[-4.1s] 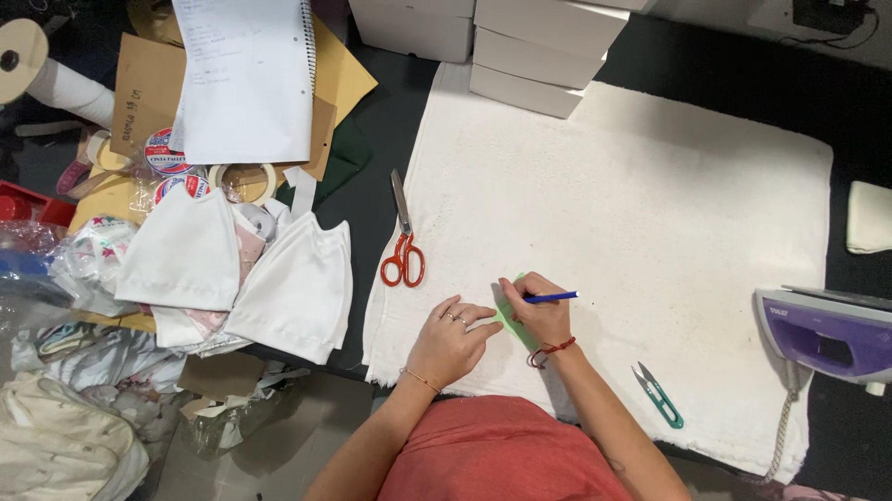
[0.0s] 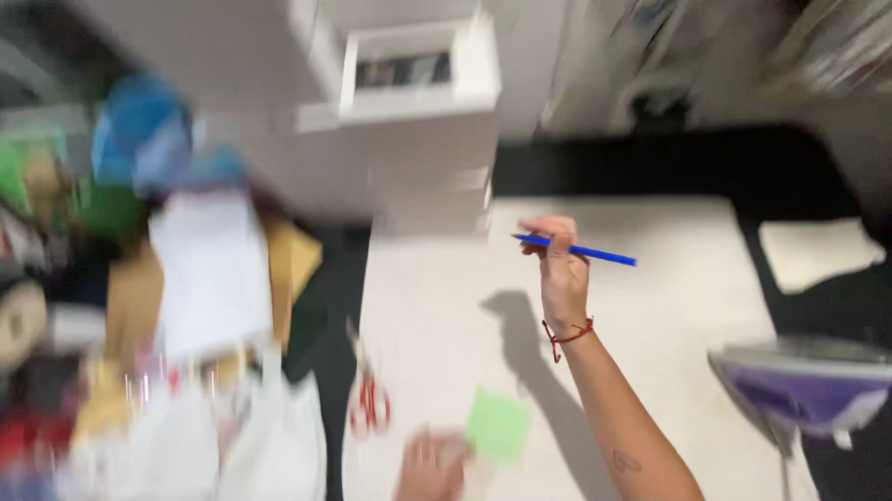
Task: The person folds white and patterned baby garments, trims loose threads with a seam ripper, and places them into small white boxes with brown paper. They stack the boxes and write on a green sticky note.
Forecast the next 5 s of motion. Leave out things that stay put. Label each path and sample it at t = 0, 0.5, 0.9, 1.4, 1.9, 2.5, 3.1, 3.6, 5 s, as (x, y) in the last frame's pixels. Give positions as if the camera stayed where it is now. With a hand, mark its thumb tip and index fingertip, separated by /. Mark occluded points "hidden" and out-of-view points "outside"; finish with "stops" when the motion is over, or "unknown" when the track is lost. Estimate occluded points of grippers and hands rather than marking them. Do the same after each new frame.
blue pen: (576, 250) (507, 426) (497, 423) (500, 426) (506, 421) (507, 423) (505, 432) stops
right hand: (570, 238)/(528, 231) (457, 431)/(483, 448) (455, 432)/(478, 447) (456, 428)/(480, 445) (462, 420)/(485, 439) (462, 417)/(485, 439) (458, 438)/(481, 452) (461, 431)/(488, 449) (465, 423)/(489, 443)

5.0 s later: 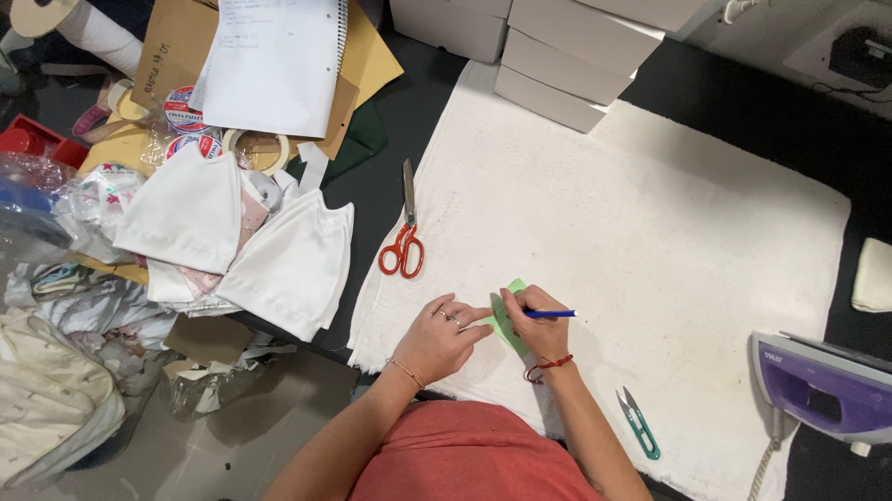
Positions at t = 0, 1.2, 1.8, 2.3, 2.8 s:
blue pen: (545, 315) (546, 321) (553, 318) (564, 314) (608, 342)
green sticky note: (507, 316) (507, 316) (507, 316) (507, 316) (490, 302)
left hand: (471, 332)/(489, 328) (471, 331)/(489, 328) (471, 331)/(488, 328) (477, 336)/(486, 330) (463, 299)/(458, 288)
right hand: (502, 292)/(517, 317) (500, 301)/(518, 328) (506, 296)/(522, 325) (523, 290)/(531, 316) (580, 332)/(589, 338)

